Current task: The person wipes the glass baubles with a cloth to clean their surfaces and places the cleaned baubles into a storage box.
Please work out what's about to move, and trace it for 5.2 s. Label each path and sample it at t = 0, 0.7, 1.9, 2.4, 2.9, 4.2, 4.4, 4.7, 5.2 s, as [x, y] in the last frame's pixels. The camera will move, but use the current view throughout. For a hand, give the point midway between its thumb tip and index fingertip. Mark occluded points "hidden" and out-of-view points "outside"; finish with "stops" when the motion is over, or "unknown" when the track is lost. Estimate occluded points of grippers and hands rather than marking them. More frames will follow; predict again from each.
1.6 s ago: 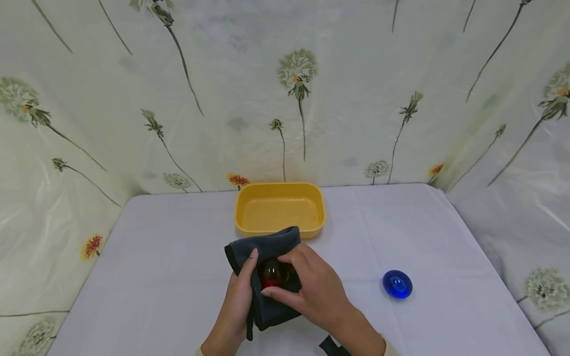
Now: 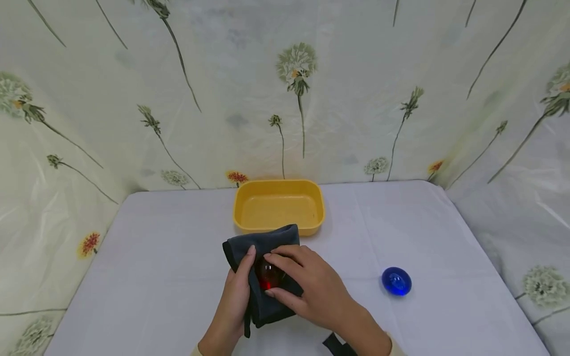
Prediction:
right hand: [277, 271] [278, 267] [275, 268] [278, 270] [280, 267] [276, 264] [276, 267] [279, 265] [286, 258]

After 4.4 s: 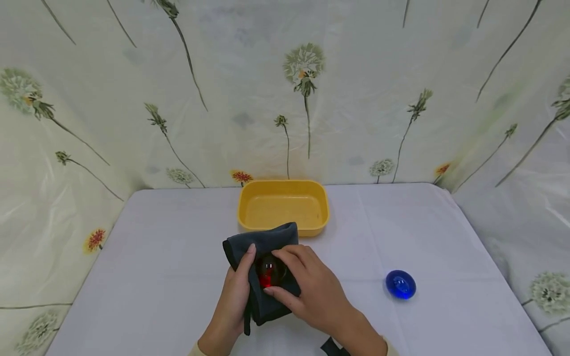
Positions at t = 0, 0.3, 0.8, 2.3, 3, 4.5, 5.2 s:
right hand: [281, 267] [283, 265] [290, 259] [284, 266] stops

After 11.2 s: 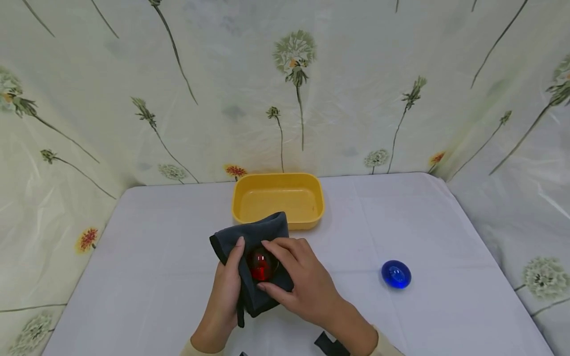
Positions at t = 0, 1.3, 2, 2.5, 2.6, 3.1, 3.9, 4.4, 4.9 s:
red glass ball: [261, 264] [267, 265] [266, 267] [274, 258] [278, 255] [286, 240] [295, 201] [286, 204] [285, 207]
left hand: [259, 233] [262, 235] [262, 236] [258, 238] [257, 237] [253, 236] [248, 239] stops
right hand: [273, 261] [275, 262] [274, 263] [286, 250] [290, 245] [301, 231] [306, 197] [298, 206] [296, 205]

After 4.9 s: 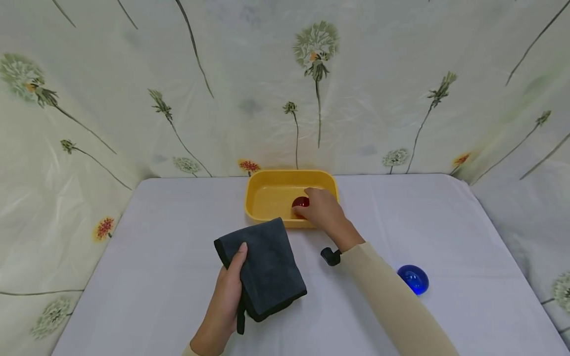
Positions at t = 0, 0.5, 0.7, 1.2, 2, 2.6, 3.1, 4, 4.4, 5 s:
blue glass ball: [413, 279] [413, 279] [413, 279] [413, 279] [413, 279] [410, 281] [388, 267] [270, 268] [273, 265] [276, 266]
left hand: [260, 238] [260, 237] [258, 237] [258, 237] [255, 239] [256, 239] [259, 238] [269, 238] stops
right hand: [309, 203] [310, 199] [313, 198] [342, 209] [410, 267] [415, 272] [389, 256] [276, 261] [283, 263] [290, 259]

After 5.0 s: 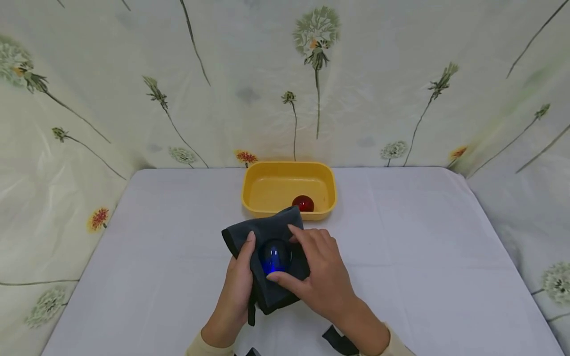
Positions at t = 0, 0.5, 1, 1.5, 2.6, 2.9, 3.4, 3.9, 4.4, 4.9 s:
dark gray cloth: [268, 256] [264, 255] [263, 252] [264, 253] [265, 254] [263, 253] [264, 255] [266, 255] [259, 249] [263, 253]

